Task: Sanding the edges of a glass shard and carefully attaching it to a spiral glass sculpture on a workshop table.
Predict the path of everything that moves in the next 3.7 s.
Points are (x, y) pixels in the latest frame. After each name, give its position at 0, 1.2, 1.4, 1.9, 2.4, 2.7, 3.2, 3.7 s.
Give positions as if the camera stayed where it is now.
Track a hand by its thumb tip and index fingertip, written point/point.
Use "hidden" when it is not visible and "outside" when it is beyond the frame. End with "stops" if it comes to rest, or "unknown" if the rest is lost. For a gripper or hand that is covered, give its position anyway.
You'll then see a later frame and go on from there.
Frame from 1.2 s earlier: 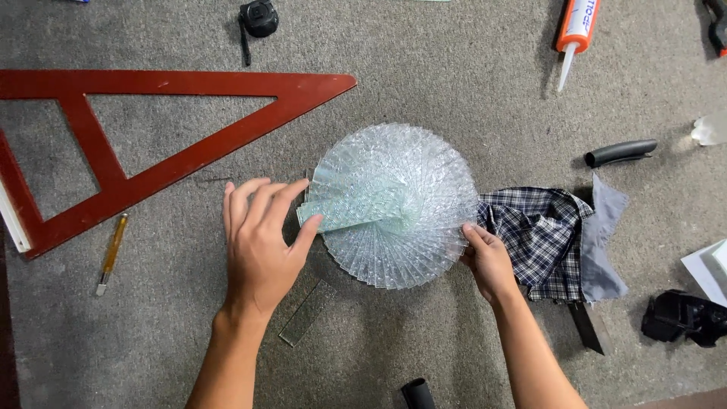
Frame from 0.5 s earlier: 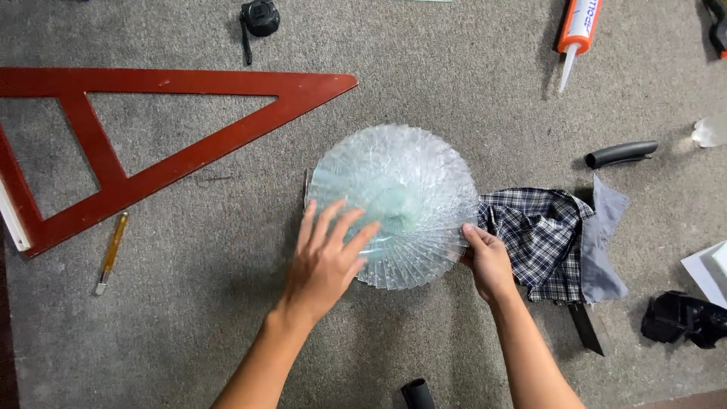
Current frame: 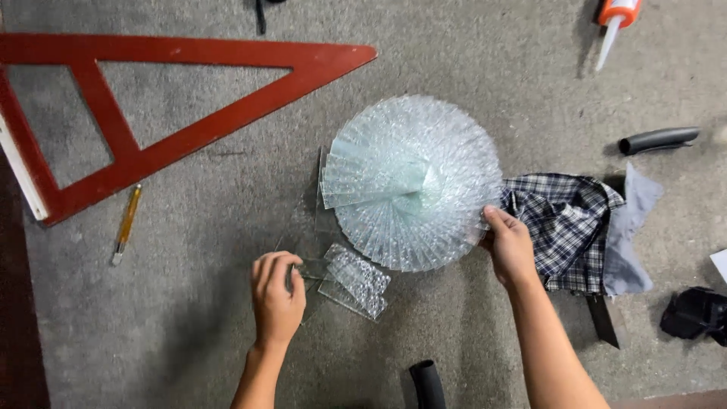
clear glass shard: (298, 264) (295, 223) (281, 245) (312, 287) (303, 298) (328, 300) stops
left hand: (292, 269)/(300, 263) (294, 247)/(286, 220) (280, 269)/(271, 238) (340, 304)/(363, 274) (348, 306)/(347, 275) (386, 260)/(378, 232) (385, 196)/(394, 159) (383, 195)/(395, 164)

